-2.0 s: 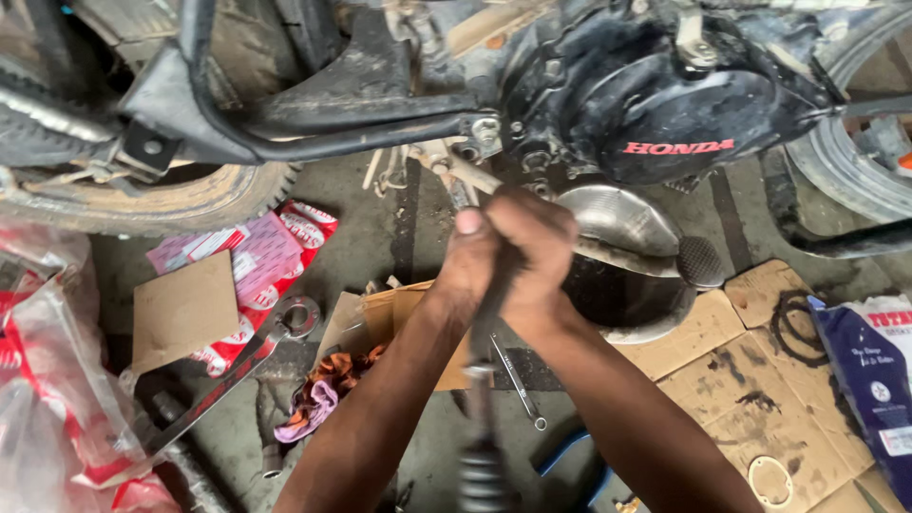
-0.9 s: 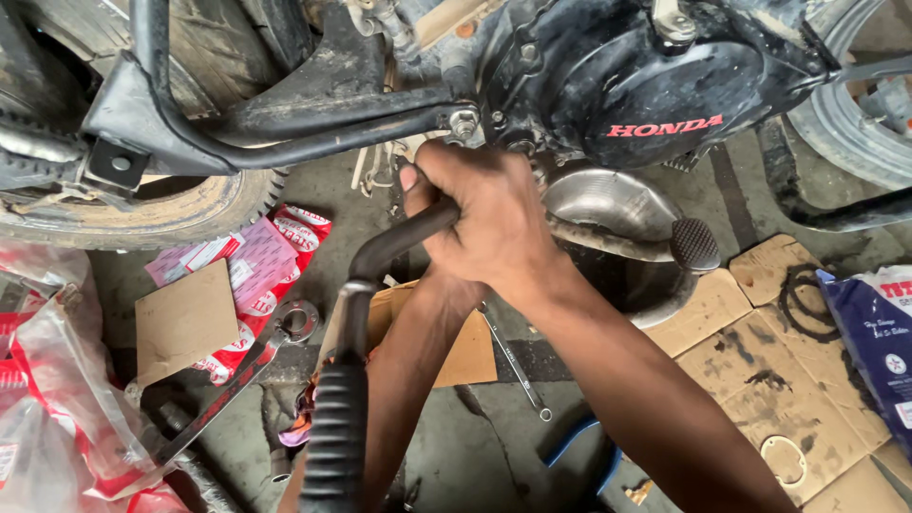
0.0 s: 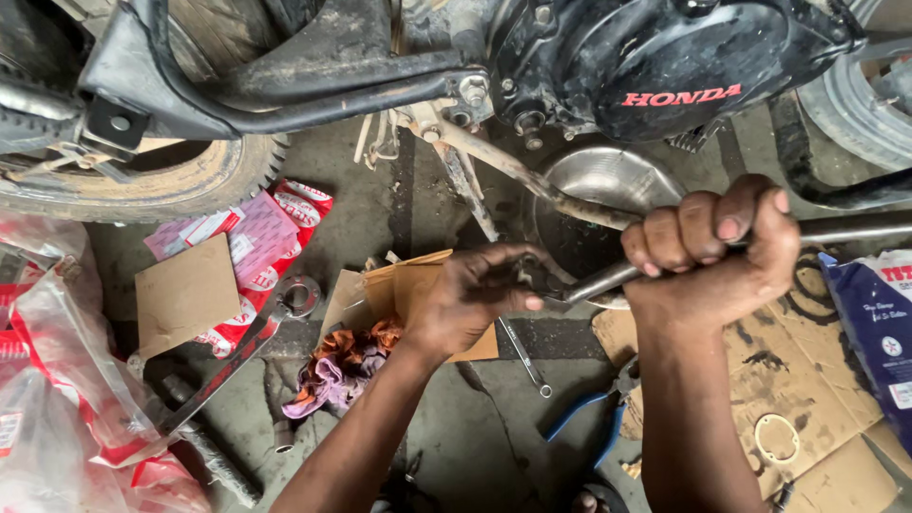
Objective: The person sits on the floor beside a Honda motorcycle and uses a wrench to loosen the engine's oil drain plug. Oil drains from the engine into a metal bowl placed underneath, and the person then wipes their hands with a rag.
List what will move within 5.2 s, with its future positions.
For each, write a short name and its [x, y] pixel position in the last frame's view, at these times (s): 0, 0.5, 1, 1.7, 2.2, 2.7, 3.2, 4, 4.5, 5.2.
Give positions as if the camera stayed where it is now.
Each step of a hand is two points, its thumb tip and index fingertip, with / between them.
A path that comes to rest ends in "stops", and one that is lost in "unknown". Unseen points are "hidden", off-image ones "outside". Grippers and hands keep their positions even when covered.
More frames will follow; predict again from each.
kick-start lever with ribbed rubber grip: [791, 235] [778, 317] [677, 440] [609, 443] [351, 368] [370, 361] [413, 397] [371, 328] [335, 306] [337, 314]
blue-handled pliers: [604, 403] [604, 403] [604, 403] [604, 403] [604, 403] [616, 396] [608, 392] [495, 440] [523, 447] [507, 454]
left hand: [538, 302]/[543, 262] [561, 395]/[554, 342] outside/[522, 489] [492, 437]/[489, 451] [406, 364]/[428, 386] [397, 365]/[417, 372] [449, 369]/[444, 365] [321, 284]/[353, 307] [252, 251]/[292, 271] [230, 271]/[277, 295]
right hand: [780, 201]/[725, 250] [769, 290]/[725, 331] [784, 406]/[780, 444] [656, 401]/[634, 431] [543, 402]/[572, 366] [584, 432]/[622, 407] [579, 417]/[627, 399] [512, 486]/[510, 453] [515, 480]/[517, 448] [497, 466]/[511, 447]

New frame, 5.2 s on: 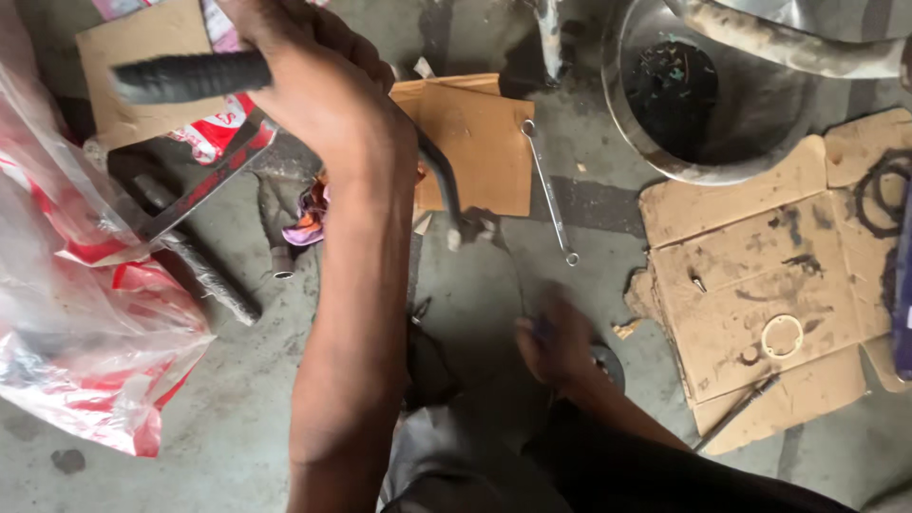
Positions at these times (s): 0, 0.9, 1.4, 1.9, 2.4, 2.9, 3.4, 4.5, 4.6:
kick-start lever with ribbed rubber grip: [378, 107] [381, 177] [371, 201] [391, 182] [404, 173] [566, 322] [795, 325] outside outside
blue-handled pliers: [539, 316] [533, 331] [533, 346] [530, 355] [544, 337] [545, 290] stops
left hand: outside/[290, 58] [268, 99]/[314, 155] [271, 124]/[327, 159] [401, 146]/[416, 193] [429, 138]/[436, 160] [574, 313]/[575, 292] [553, 319]/[558, 300] outside outside
right hand: [526, 326]/[544, 310] [540, 396]/[520, 380] [547, 405]/[525, 389] [553, 411]/[531, 393] [551, 380]/[548, 362] [624, 326]/[622, 317] outside/[905, 388] outside outside

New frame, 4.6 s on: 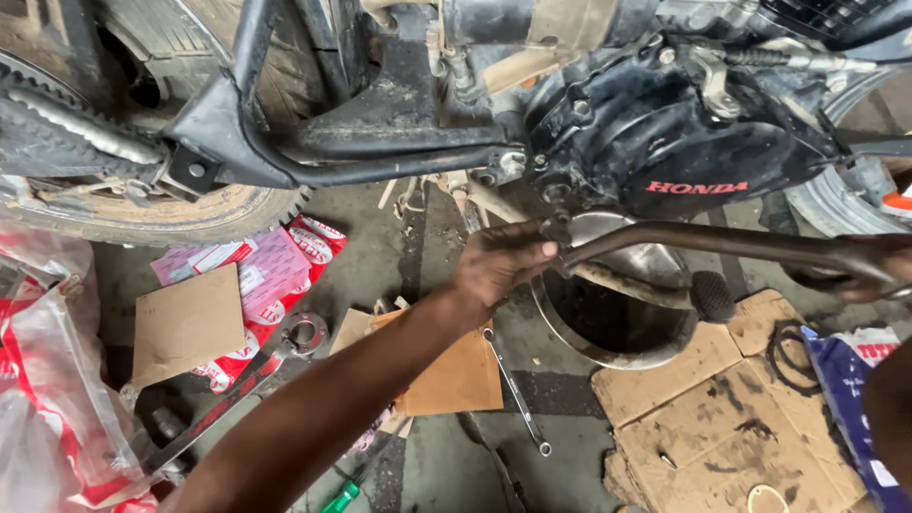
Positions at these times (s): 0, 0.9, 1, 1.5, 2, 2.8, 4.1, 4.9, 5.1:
kick-start lever with ribbed rubber grip: [762, 248] [793, 227] [800, 235] [771, 230] [791, 245] [798, 258] [725, 352] [760, 224] [785, 226]
left hand: [552, 249]/[550, 227] [562, 242]/[550, 212] [562, 245]/[551, 221] [552, 236]/[551, 241] [562, 217]/[557, 221] [565, 220]/[565, 222] [551, 236]/[554, 228] [558, 204]/[557, 218] [555, 208]/[555, 224]
right hand: [903, 303]/[883, 327] [907, 274]/[881, 286] [899, 278]/[876, 289] [879, 280]/[854, 287] [896, 302]/[867, 304] [906, 335]/[872, 330] [787, 454]/[767, 375] [705, 215]/[709, 207] [721, 207]/[698, 209]

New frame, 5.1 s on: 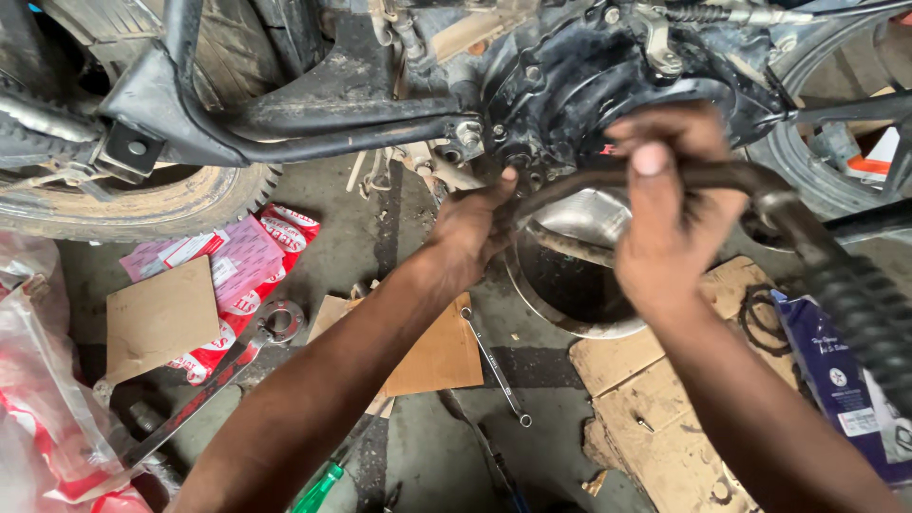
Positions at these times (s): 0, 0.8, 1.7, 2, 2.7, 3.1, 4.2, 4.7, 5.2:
kick-start lever with ribbed rubber grip: [720, 174] [665, 195] [706, 178] [743, 178] [720, 15] [718, 29] [680, 51] stops
left hand: [510, 176]/[512, 192] [494, 192]/[512, 203] [519, 213]/[509, 177] [525, 205]/[519, 185] [541, 191]/[527, 149] [511, 217]/[491, 167] [442, 367]/[440, 361] [537, 148]/[545, 126] [526, 150]/[545, 125]
right hand: [645, 151]/[629, 157] [554, 161]/[547, 179] [758, 287]/[791, 246] [836, 307]/[824, 286] outside [876, 156]/[860, 161] [546, 438]/[538, 418] [597, 363]/[576, 334] [559, 416]/[535, 394]

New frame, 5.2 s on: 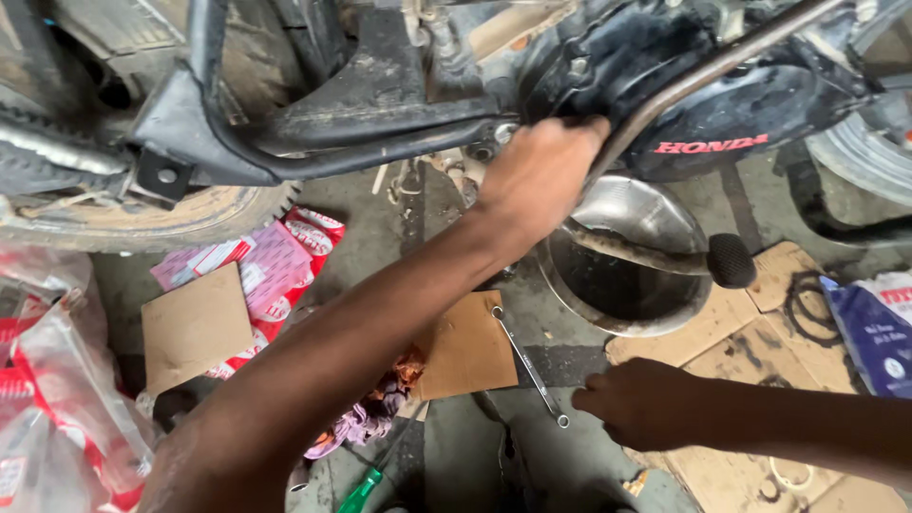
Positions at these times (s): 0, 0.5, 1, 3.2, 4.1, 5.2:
kick-start lever with ribbed rubber grip: [748, 47] [748, 47] [748, 47] [824, 187] [770, 240] [779, 247]
silver ring spanner: [530, 366] [530, 366] [530, 366] [530, 366] [527, 354] [710, 270]
left hand: [575, 154]/[596, 125] [578, 144]/[573, 142] [577, 153]/[566, 134] [557, 195]/[584, 155] [622, 161]/[589, 132] [615, 135]/[612, 125]
right hand: [610, 429]/[582, 406] [586, 451]/[570, 434] [611, 464]/[599, 455] unknown

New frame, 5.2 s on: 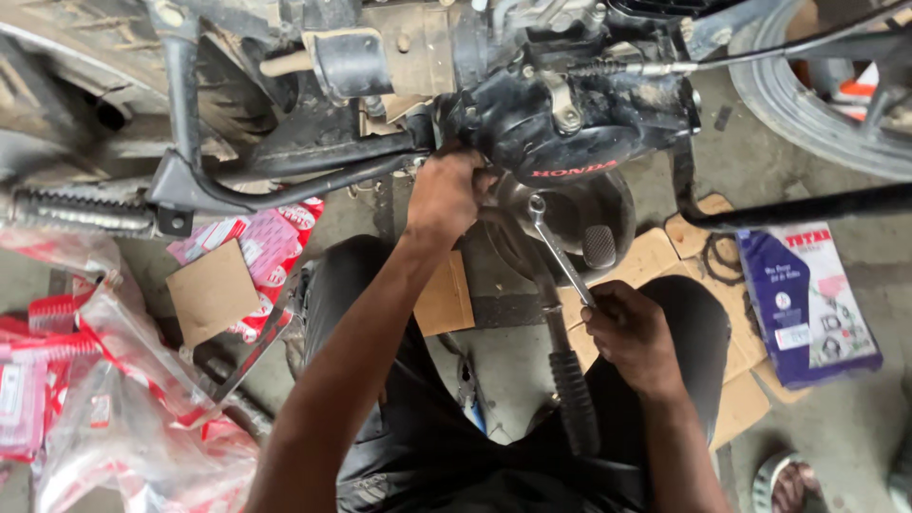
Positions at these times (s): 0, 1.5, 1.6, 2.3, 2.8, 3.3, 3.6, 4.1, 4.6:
silver ring spanner: [566, 264] [604, 307] [599, 283] [539, 220] [513, 264] [525, 266] [523, 264] [519, 262] [515, 254]
left hand: [490, 177]/[490, 166] [486, 184]/[475, 169] [482, 183]/[482, 167] [460, 171]/[466, 159] [470, 164]/[471, 164] [492, 177]/[471, 165] [491, 177]/[475, 163] [490, 186]/[479, 166] [489, 187]/[474, 172]
right hand: [584, 314]/[585, 307] [617, 342]/[597, 323] [600, 325]/[596, 288] [552, 229]/[553, 214] [514, 244]/[501, 233] [538, 279]/[522, 274] [532, 278]/[518, 273] [526, 277]/[514, 277] [525, 279]/[515, 277]

